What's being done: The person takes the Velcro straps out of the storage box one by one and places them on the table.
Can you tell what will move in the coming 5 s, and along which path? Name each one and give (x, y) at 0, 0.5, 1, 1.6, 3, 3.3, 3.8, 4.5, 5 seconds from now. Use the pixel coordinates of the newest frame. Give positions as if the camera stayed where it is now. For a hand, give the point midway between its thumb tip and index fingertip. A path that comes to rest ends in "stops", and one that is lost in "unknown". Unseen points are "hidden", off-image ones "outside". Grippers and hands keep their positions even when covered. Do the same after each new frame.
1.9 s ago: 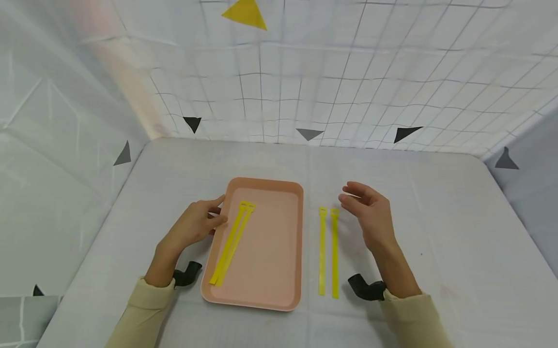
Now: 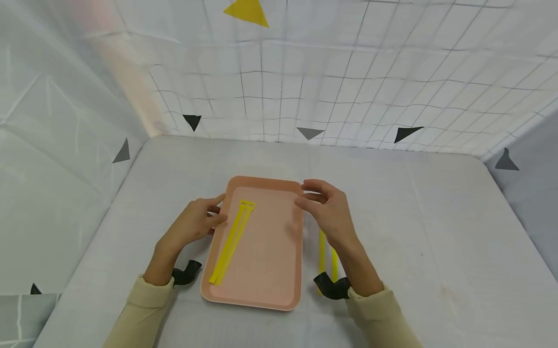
right hand: (304, 191) (298, 192) (288, 196) (273, 198) (258, 204) (257, 205) (255, 207) (253, 212) (258, 212)

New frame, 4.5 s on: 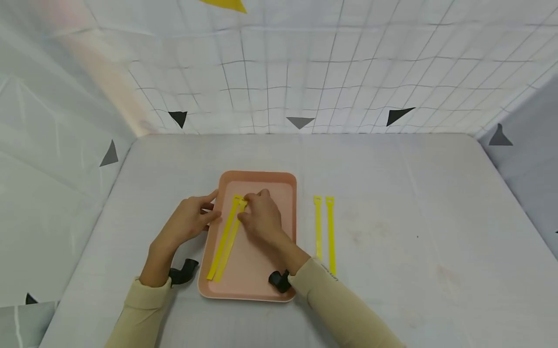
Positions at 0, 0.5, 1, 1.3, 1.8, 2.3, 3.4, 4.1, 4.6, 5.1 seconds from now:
yellow Velcro strap: (230, 242) (231, 240) (234, 239) (238, 235) (241, 238) (243, 239) (242, 236) (244, 230) (249, 228) (255, 225)
right hand: (247, 206) (251, 207) (254, 200) (258, 196) (256, 197) (256, 199) (251, 198) (254, 191) (257, 189) (264, 185)

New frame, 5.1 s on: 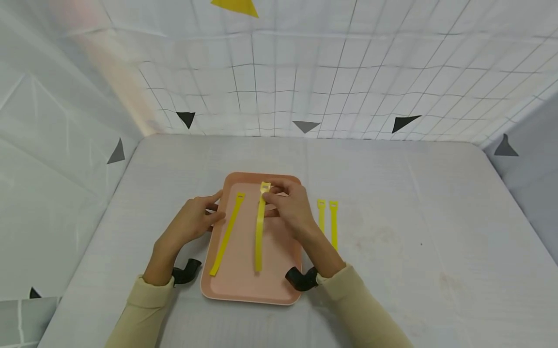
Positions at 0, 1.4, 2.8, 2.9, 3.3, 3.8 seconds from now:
yellow Velcro strap: (260, 227) (280, 227) (298, 231) (300, 233) (305, 235) (321, 238)
right hand: (270, 187) (288, 187) (305, 191) (307, 192) (310, 196) (324, 197)

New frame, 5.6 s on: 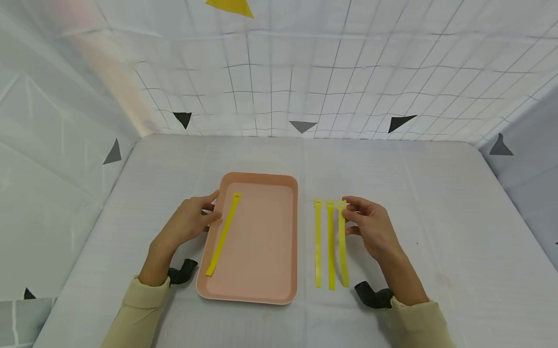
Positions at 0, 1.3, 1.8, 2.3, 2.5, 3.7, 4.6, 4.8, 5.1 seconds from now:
yellow Velcro strap: (343, 243) (347, 250) stops
right hand: (348, 204) (352, 209) (352, 207) (356, 201) (354, 198) (344, 189) (328, 193) (325, 194) (321, 195)

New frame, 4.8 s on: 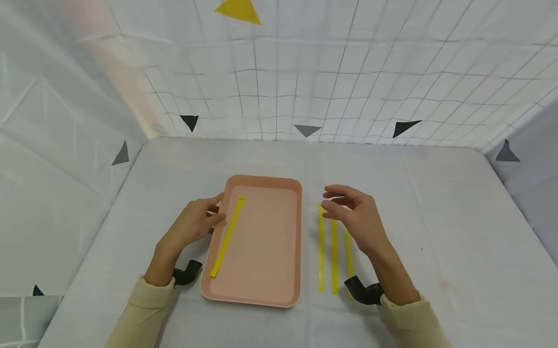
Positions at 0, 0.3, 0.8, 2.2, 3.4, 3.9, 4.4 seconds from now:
right hand: (329, 197) (326, 198) (321, 198) (312, 196) (299, 195) (295, 197) (286, 196)

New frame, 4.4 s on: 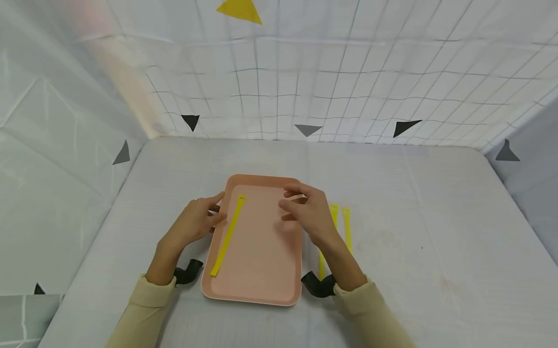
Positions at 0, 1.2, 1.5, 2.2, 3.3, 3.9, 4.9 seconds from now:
right hand: (287, 195) (273, 195) (267, 195) (253, 198) stops

